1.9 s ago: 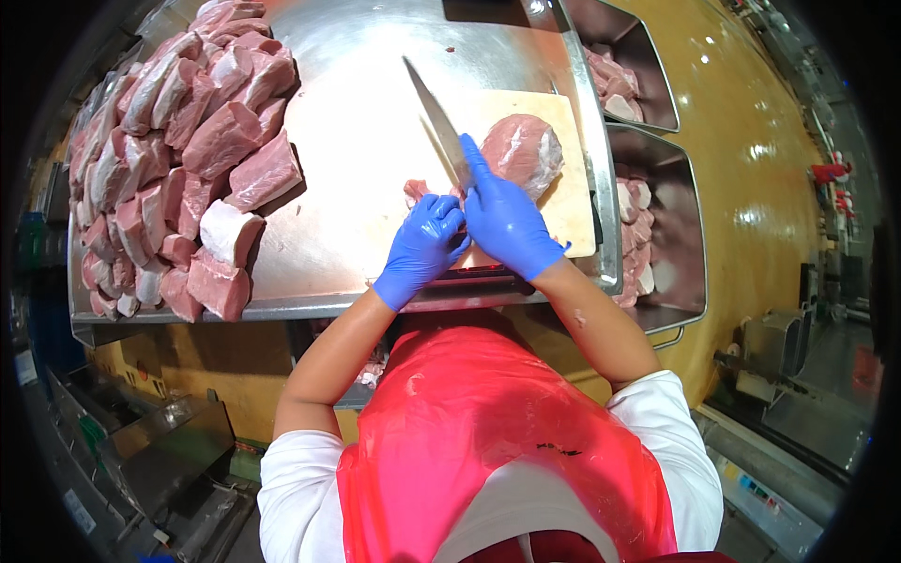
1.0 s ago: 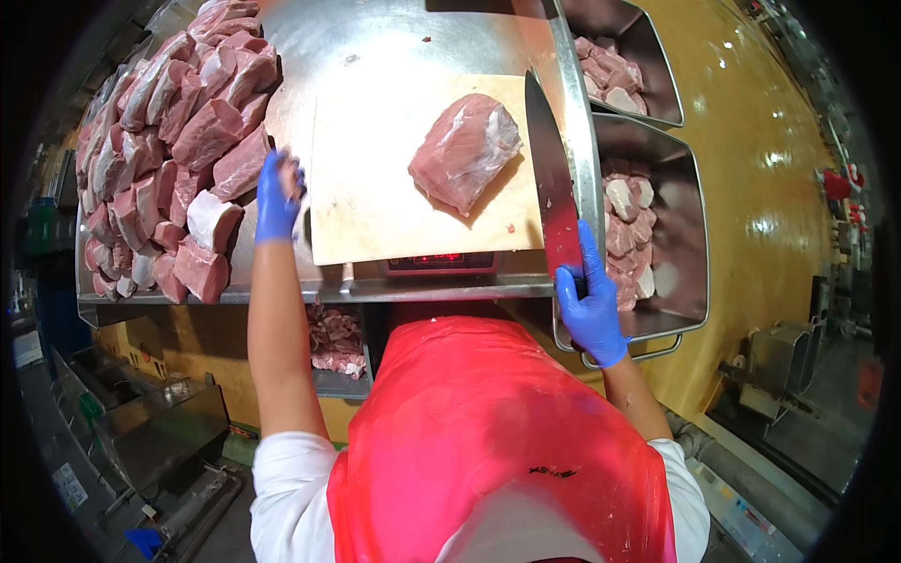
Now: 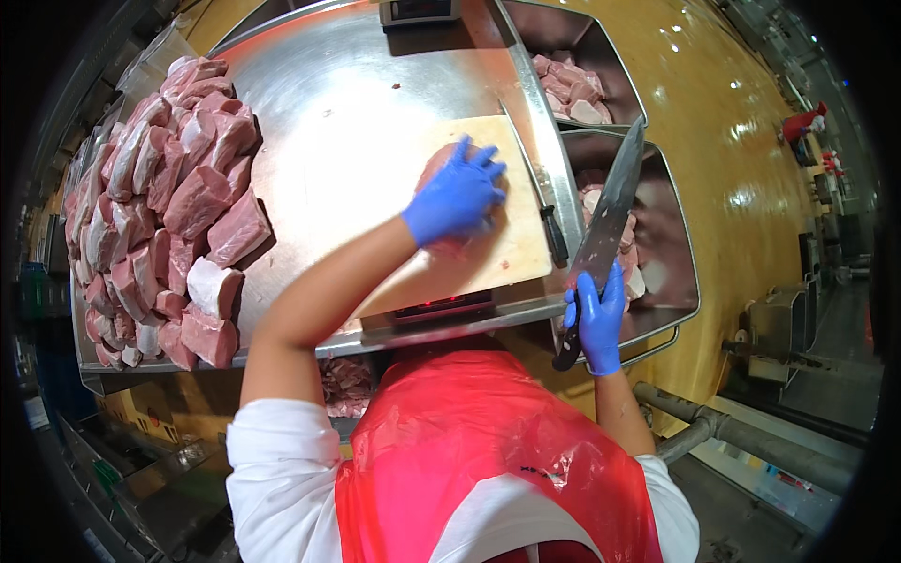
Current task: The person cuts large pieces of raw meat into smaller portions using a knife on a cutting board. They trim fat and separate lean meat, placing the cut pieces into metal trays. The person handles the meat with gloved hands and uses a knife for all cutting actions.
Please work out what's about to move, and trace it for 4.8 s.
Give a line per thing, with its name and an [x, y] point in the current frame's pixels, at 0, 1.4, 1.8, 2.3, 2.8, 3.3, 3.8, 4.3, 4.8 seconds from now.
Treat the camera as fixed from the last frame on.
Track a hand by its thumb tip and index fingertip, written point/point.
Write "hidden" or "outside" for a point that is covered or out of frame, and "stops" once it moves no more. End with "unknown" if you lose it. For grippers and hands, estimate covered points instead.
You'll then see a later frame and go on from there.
large black-handled knife: [598, 251] [536, 281] [471, 267] [447, 211] [501, 246] [481, 173] [536, 201] [477, 258] [516, 250]
rounded pork chunk: [456, 194] [414, 208] [378, 212] [378, 212] [403, 210] [442, 211] [453, 215] stops
left hand: [493, 217]/[495, 198] [427, 218]/[415, 184] [360, 209]/[420, 192] [285, 399]/[266, 385] [368, 175]/[371, 156] [431, 238]/[413, 205] [453, 273]/[450, 234] [403, 312]/[403, 302] [437, 270]/[435, 263]
right hand: [580, 279]/[592, 251] [557, 310]/[536, 272] [500, 304]/[482, 249] [453, 238]/[460, 184] [501, 252]/[496, 253] [480, 171]/[474, 170] [529, 223]/[523, 220] [512, 285]/[494, 245] [539, 295]/[537, 247]

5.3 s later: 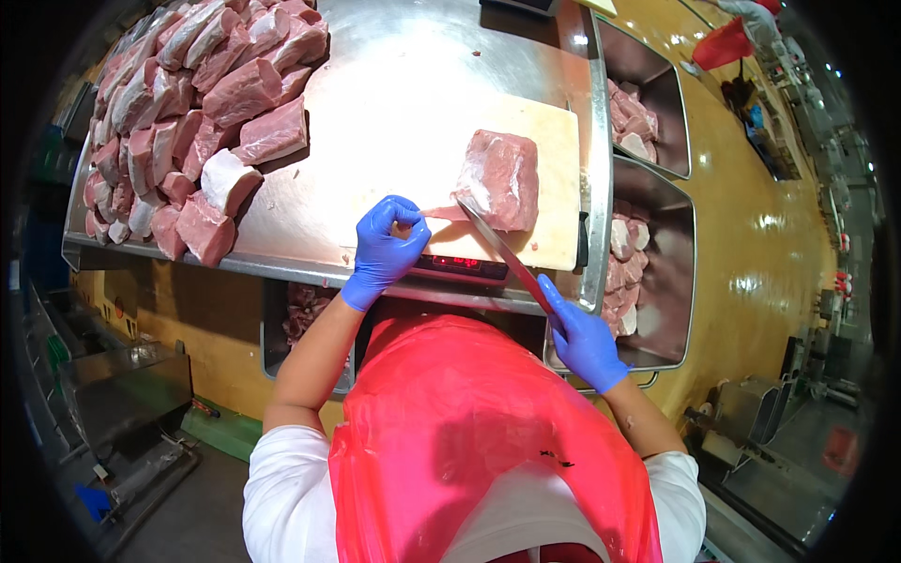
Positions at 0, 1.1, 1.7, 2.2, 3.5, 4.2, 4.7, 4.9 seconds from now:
large black-handled knife: [525, 277] [525, 285] [551, 178] [527, 203] [446, 173] [546, 257] [479, 192] [498, 262]
rounded pork chunk: [500, 180] [500, 180] [493, 178] [491, 162] stops
thin meat strip: [442, 213] [357, 209] hidden hidden hidden hidden hidden hidden
small meat scrap: hidden hidden hidden hidden [458, 207] [351, 258] hidden hidden
left hand: [423, 222]/[414, 223] [345, 216]/[339, 216] [409, 215]/[401, 186] [412, 201]/[411, 178] [450, 227]/[450, 217] [349, 277]/[343, 273] [322, 277]/[319, 274] [360, 221]/[361, 211]
right hand: [551, 318]/[538, 271] [560, 340]/[547, 290] [545, 175]/[547, 176] [521, 235]/[524, 218] [495, 233]/[474, 178] [582, 290]/[555, 251] [497, 238]/[504, 186] [519, 305]/[520, 253]

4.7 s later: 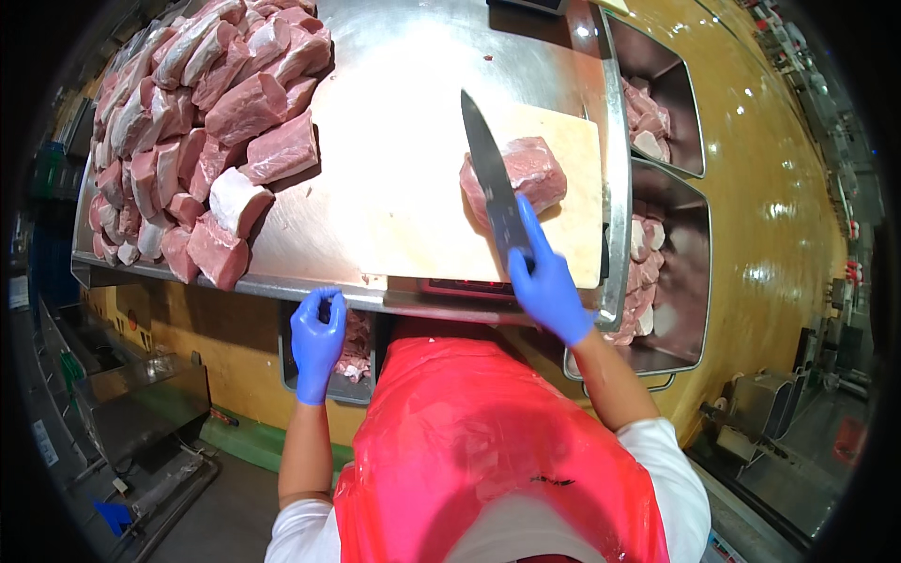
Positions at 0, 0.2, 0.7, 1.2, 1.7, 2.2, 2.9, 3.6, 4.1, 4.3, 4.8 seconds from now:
large black-handled knife: [501, 211] [521, 281] [546, 221] [502, 274] [587, 186] [629, 236] [545, 210] [581, 209] [577, 168] [579, 164] hidden
rounded pork chunk: [518, 179] [518, 179] [502, 185] [508, 183] [508, 183] [594, 196] hidden hidden hidden hidden hidden
rectangular pork loin piece: [282, 149] [282, 149] [282, 149] [282, 149] [282, 149] [282, 149] [281, 151] [515, 201] stops
wide fat-capped pork piece: hidden hidden hidden hidden hidden hidden hidden hidden [138, 185] [138, 185] [163, 170]
left hand: [340, 299]/[337, 295] [379, 245]/[379, 234] [457, 198]/[452, 192] [439, 202]/[435, 198] [316, 345]/[308, 332] [574, 183]/[544, 154] [298, 137]/[298, 124] [432, 265]/[445, 232] [198, 223]/[186, 216] [150, 207]/[139, 206] [142, 184]/[153, 174]
right hand: [520, 258]/[526, 204] [542, 324]/[543, 272] [548, 273]/[569, 218] [525, 334]/[525, 273] [583, 194]/[582, 198] [633, 219]/[622, 218] [545, 241]/[544, 244] [584, 226]/[586, 218] [596, 192]/[596, 171] [599, 184]/[597, 170] [248, 93]/[250, 77]

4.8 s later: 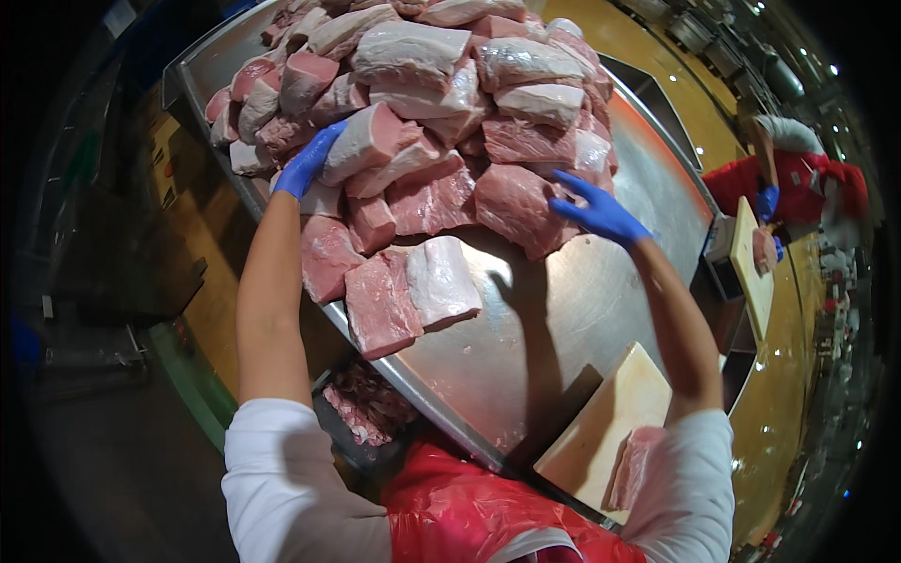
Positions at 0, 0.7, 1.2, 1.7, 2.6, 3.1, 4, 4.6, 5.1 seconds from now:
large black-handled knife: hidden hidden hidden hidden hidden hidden hidden [651, 433] [668, 479]
wide fat-capped pork piece: [362, 141] [440, 226] [441, 257] [441, 257] hidden hidden hidden hidden hidden
pork piece with silvery fat band: [313, 194] [313, 194] [329, 209] [400, 286] [404, 328] stops
broad lean pork slab: [431, 198] [415, 202] [406, 203] [469, 287] [509, 326] [509, 326] [509, 326] [474, 306] [530, 293]
flat pink pork piece: hidden hidden hidden [395, 201] [437, 250] [438, 249] [438, 249] hidden hidden
pale fatty pork piece: hidden hidden hidden hidden [542, 198] [525, 234] [525, 234] hidden hidden
large fat-covered pork piece: [410, 56] [410, 56] [410, 56] [410, 56] [410, 56] [440, 102] [416, 177] hidden hidden
glossy fat-covered pork piece: [529, 63] [529, 63] [529, 63] [529, 63] [529, 63] [501, 72] [555, 172] hidden hidden
left hand: [323, 126]/[338, 124] [414, 223]/[398, 190] [326, 196]/[305, 180] [404, 281]/[370, 255] [440, 213]/[426, 189] [457, 81]/[440, 77] [393, 327]/[369, 293] [465, 289]/[460, 269] [530, 278]/[528, 228]
right hand: [543, 206]/[541, 173] [473, 215]/[471, 182] [422, 175]/[430, 174] [458, 235]/[445, 213] [546, 190]/[549, 178] [496, 70]/[507, 53] [655, 383]/[664, 353] [642, 461]/[660, 441] [643, 499]/[653, 487]

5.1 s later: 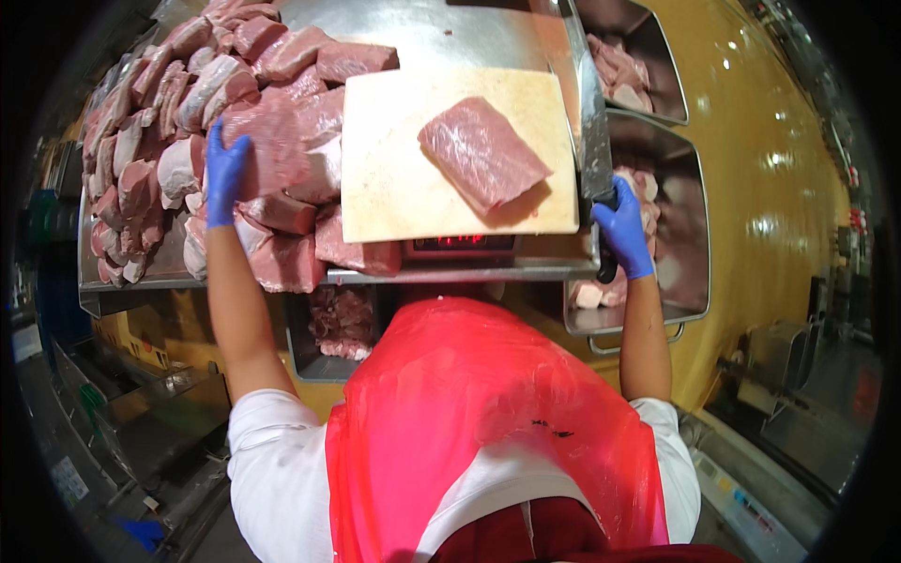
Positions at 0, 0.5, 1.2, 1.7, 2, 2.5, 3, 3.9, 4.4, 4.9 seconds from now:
large black-handled knife: [597, 155] [522, 136] [647, 281] [646, 224] [680, 262] [696, 312] [619, 198] [556, 131] [448, 154] [537, 215]
rectangular pork loin piece: [483, 155] [468, 133] [461, 126] [461, 126] [461, 126] [461, 126] [461, 126] [486, 145] [479, 129] [466, 135]
honing steel: [584, 135] [584, 135] [590, 145] [756, 294] [761, 278] [702, 233] [589, 192] stops
broad lean pork slab: [265, 145] [258, 162] stops
left hand: [236, 143]/[217, 124] [454, 126]/[459, 96] [583, 200]/[587, 199] [661, 340]/[677, 330] [661, 332]/[687, 322] [639, 290]/[652, 285] [561, 244]/[568, 222] [471, 164]/[454, 129] [382, 220]/[381, 210] [421, 174]/[414, 163]
right hand: [589, 200]/[590, 178] [501, 152]/[513, 136] [629, 300]/[623, 310] [677, 261]/[675, 276] [697, 286]/[699, 307] [692, 311]/[681, 334] [627, 225]/[621, 240] [554, 129]/[544, 130] [472, 187]/[466, 141] [568, 255]/[551, 198]

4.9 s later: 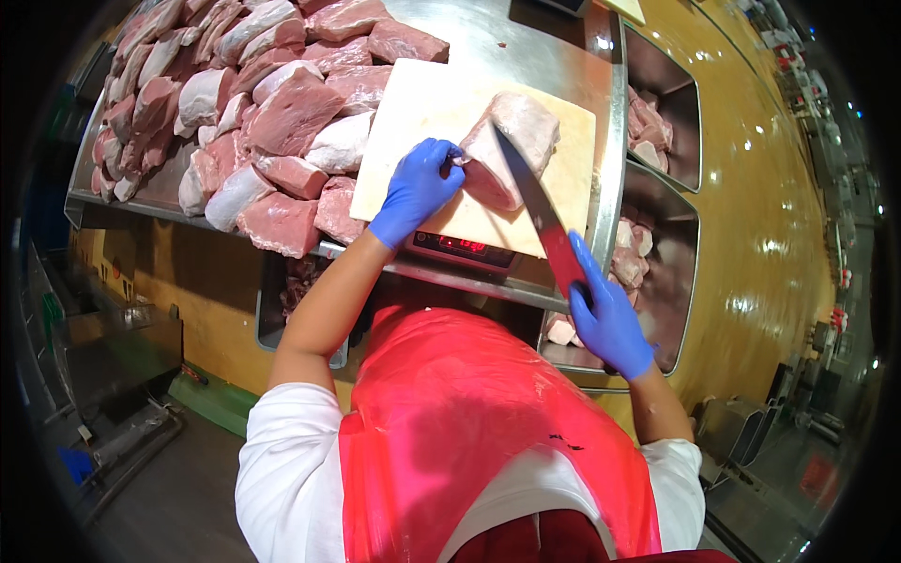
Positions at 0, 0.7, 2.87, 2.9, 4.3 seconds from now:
large black-handled knife: [553, 242] [475, 167] [601, 124] [599, 136] [534, 208]
rectangular pork loin piece: [508, 149] [520, 145] [508, 123] [508, 131] [505, 145]
left hand: [453, 172]/[450, 160] [449, 176]/[433, 179] [479, 148]/[496, 112] [469, 162]/[484, 131] [464, 174]/[455, 150]
right hand: [571, 288]/[571, 231] [524, 219]/[490, 163] [595, 127]/[583, 121] [591, 140]/[578, 134] [541, 269]/[557, 218]

